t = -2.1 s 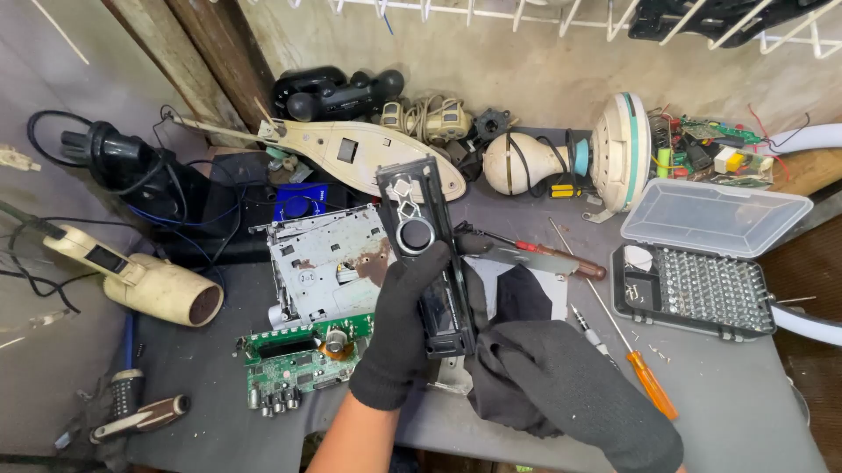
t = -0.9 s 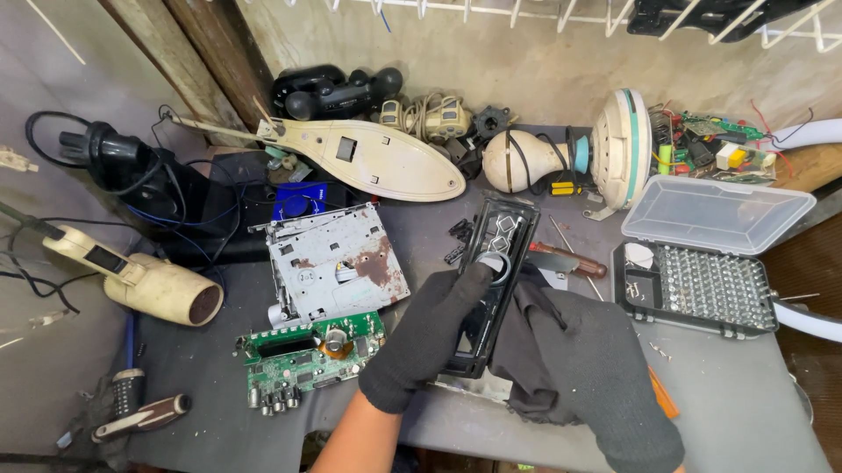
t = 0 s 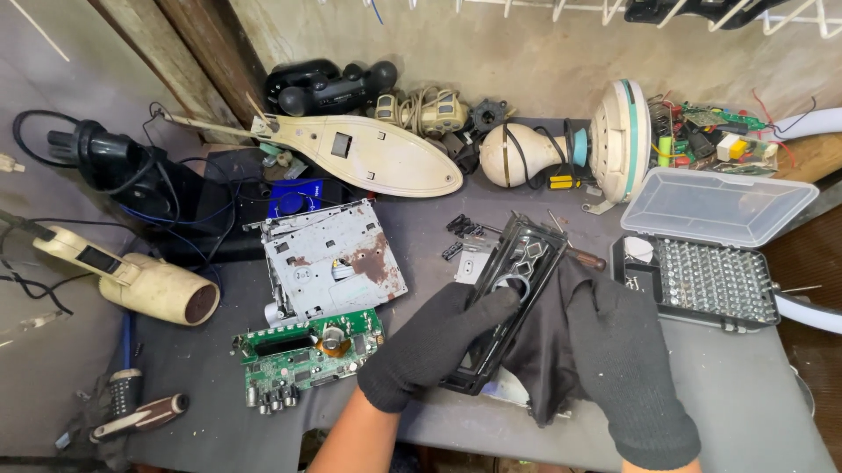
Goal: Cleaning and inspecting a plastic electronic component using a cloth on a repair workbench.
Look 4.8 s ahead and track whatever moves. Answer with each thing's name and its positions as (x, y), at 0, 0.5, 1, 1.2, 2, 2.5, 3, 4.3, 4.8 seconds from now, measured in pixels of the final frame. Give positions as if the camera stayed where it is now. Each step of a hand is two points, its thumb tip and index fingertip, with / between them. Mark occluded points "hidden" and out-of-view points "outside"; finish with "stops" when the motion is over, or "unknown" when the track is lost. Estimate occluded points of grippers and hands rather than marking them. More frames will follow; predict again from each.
black plastic car stereo faceplate: (505, 302) (483, 283) (492, 292) (501, 299) (504, 302) (481, 304) (509, 315) (450, 266) (422, 261)
dark gray cleaning cloth: (545, 344) (524, 349) (532, 348) (543, 342) (550, 340) (531, 346) (598, 312) (537, 320) (501, 300)
left hand: (514, 294)/(502, 324) (488, 264)/(472, 316) (505, 274)/(473, 316) (522, 295)/(491, 325) (493, 275)/(486, 333) (464, 267)/(504, 299) (488, 285)/(493, 347) (514, 280)/(507, 256) (488, 265)/(473, 240)
right hand: (584, 287)/(588, 322) (528, 327)/(542, 329) (547, 315)/(548, 320) (567, 289)/(549, 283) (591, 293)/(565, 226) (565, 337)/(526, 314) (680, 248)/(605, 223) (534, 281)/(539, 229) (494, 300)/(478, 292)

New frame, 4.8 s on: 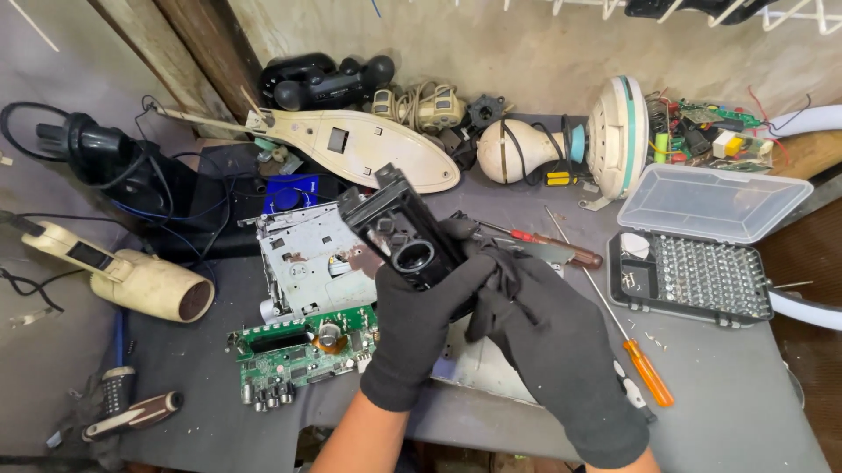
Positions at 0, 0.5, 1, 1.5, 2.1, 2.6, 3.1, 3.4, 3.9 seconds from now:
black plastic car stereo faceplate: (418, 256) (443, 265) (420, 248) (445, 254) (427, 261) (473, 271) (442, 261) (441, 259) (433, 246)
dark gray cleaning cloth: (497, 296) (513, 325) (531, 314) (519, 348) (529, 346) (531, 346) (535, 356) (531, 355) (517, 344)
left hand: (485, 260)/(469, 235) (506, 287)/(501, 250) (474, 257)/(462, 245) (502, 271)/(491, 251) (500, 276)/(490, 255) (514, 287)/(512, 254) (506, 293)/(496, 264) (500, 283)/(492, 262) (490, 265)/(484, 248)
right hand: (491, 295)/(475, 287) (533, 298)/(548, 329) (597, 264)/(572, 231) (515, 284)/(503, 258) (527, 280)/(522, 311) (531, 291)/(534, 320) (519, 292)/(515, 322) (507, 296)/(493, 288) (523, 282)/(510, 274)

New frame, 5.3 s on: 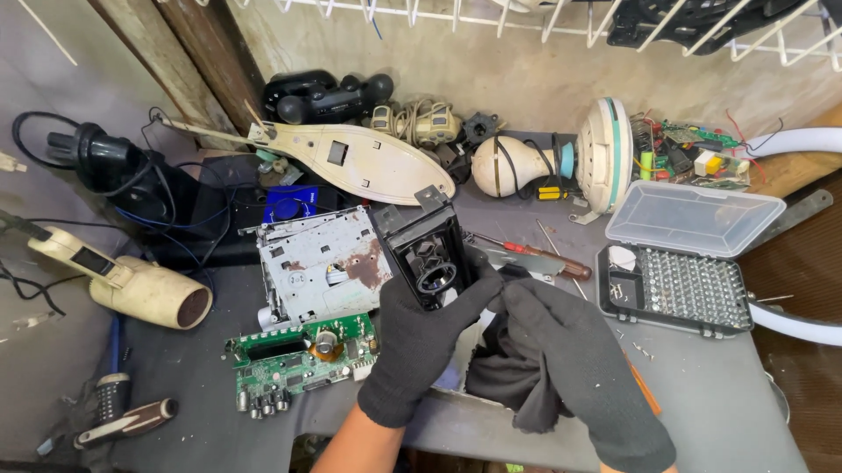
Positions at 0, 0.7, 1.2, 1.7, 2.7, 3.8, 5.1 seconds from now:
black plastic car stereo faceplate: (430, 264) (416, 261) (453, 270) (424, 259) (498, 282) (477, 263) (471, 277)
dark gray cleaning cloth: (513, 368) (501, 336) (506, 352) (506, 344) (516, 345) (501, 348) (519, 318)
left hand: (495, 279)/(485, 268) (473, 266)/(463, 248) (503, 292)/(491, 262) (483, 274)/(470, 252) (484, 279)/(491, 314) (473, 274)/(487, 293) (447, 263)/(455, 313)
right hand: (512, 291)/(486, 299) (505, 282)/(505, 263) (521, 294)/(506, 273) (506, 293)/(502, 271) (532, 280)/(529, 269) (506, 289)/(497, 281) (504, 293)/(505, 269)

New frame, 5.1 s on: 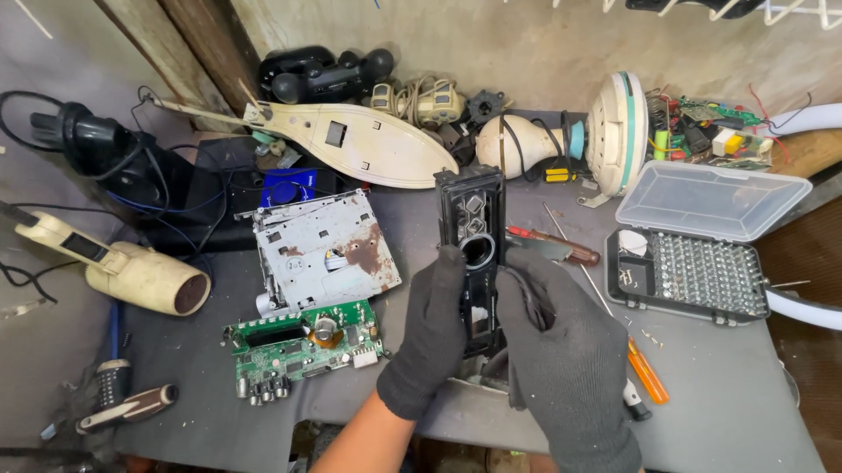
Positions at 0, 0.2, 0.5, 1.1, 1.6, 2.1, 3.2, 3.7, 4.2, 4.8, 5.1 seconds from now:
black plastic car stereo faceplate: (476, 265) (479, 267) (459, 262) (429, 257) (436, 262) (492, 270) (565, 262) (577, 273) (565, 279) (530, 299) (548, 294)
dark gray cleaning cloth: (526, 309) (530, 321) (519, 312) (501, 321) (489, 336) (502, 338) (530, 364) (541, 357) (533, 357) (534, 368) (543, 365)
left hand: (451, 250)/(459, 303) (460, 256)/(457, 306) (432, 248)/(477, 285) (401, 247)/(431, 300) (408, 264)/(420, 309) (475, 264)/(476, 311) (538, 308)/(518, 233) (531, 287)/(533, 270) (519, 276)/(518, 267) (501, 269)/(497, 272) (516, 280)/(512, 278)
right hand: (511, 282)/(512, 257) (510, 292)/(515, 279) (497, 298)/(500, 286) (478, 302)/(464, 303) (480, 297)/(470, 299) (528, 274)/(525, 265) (543, 257)/(531, 261) (594, 243)/(544, 236) (565, 253)/(528, 256) (528, 264)/(518, 303) (558, 253)/(524, 262)

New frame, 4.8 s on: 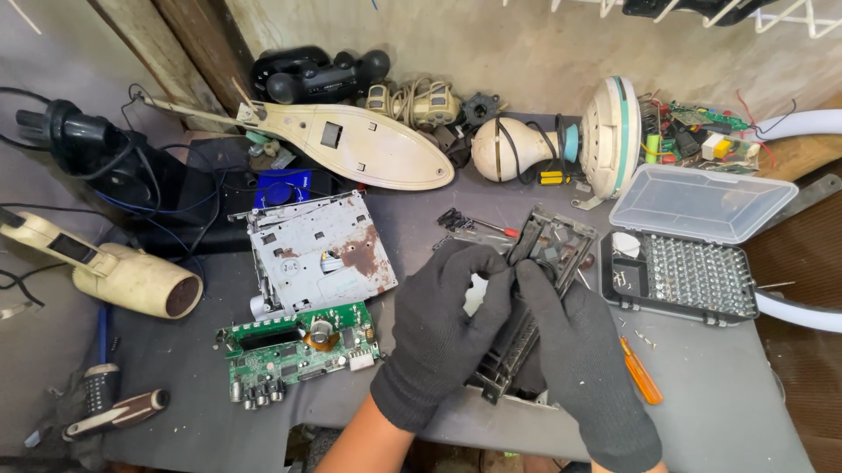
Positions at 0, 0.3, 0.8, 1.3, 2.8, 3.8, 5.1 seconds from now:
black plastic car stereo faceplate: (529, 302) (547, 297) (591, 280) (604, 273) (541, 261) (564, 267) (557, 233)
dark gray cleaning cloth: (533, 371) (542, 368) (554, 359) (535, 359) (516, 374) (525, 382) (537, 355)
left hand: (502, 272)/(498, 276) (517, 284)/(512, 281) (531, 318)/(543, 282) (528, 300)/(547, 267) (492, 261)/(497, 243) (518, 290)/(509, 288) (527, 315)/(514, 235)
right hand: (526, 267)/(516, 306) (556, 256)/(522, 265) (609, 269)/(598, 245) (634, 258)/(589, 225) (515, 272)/(521, 292) (551, 267)/(544, 258) (593, 256)/(555, 307)

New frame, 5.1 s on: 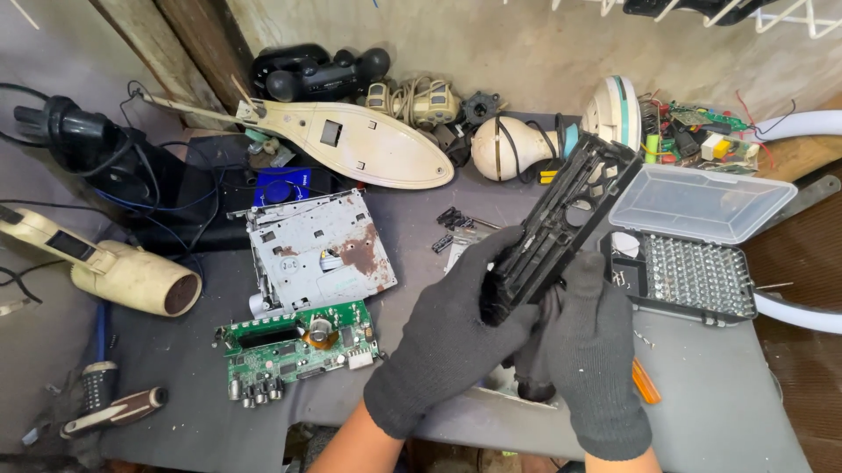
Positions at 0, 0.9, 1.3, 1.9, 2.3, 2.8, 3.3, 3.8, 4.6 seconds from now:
black plastic car stereo faceplate: (558, 230) (496, 206) (481, 198) (510, 211) (507, 208) (504, 211) (548, 247) (492, 200) (505, 210)
dark gray cleaning cloth: (537, 352) (515, 345) (552, 314) (529, 316) (532, 320) (521, 322) (575, 310) (566, 291) (509, 298)
left hand: (528, 312)/(515, 232) (447, 258)/(488, 274) (413, 242)/(471, 244) (442, 255)/(490, 258) (443, 253)/(490, 253) (444, 254)/(487, 250) (482, 279)/(521, 309) (460, 251)/(489, 246) (454, 262)/(475, 273)
right hand: (594, 254)/(555, 304) (515, 284)/(493, 284) (637, 249)/(612, 243) (558, 266)/(549, 237) (575, 272)/(563, 242) (553, 266)/(532, 236) (647, 259)/(663, 221) (489, 299)/(504, 235) (531, 278)/(533, 219)

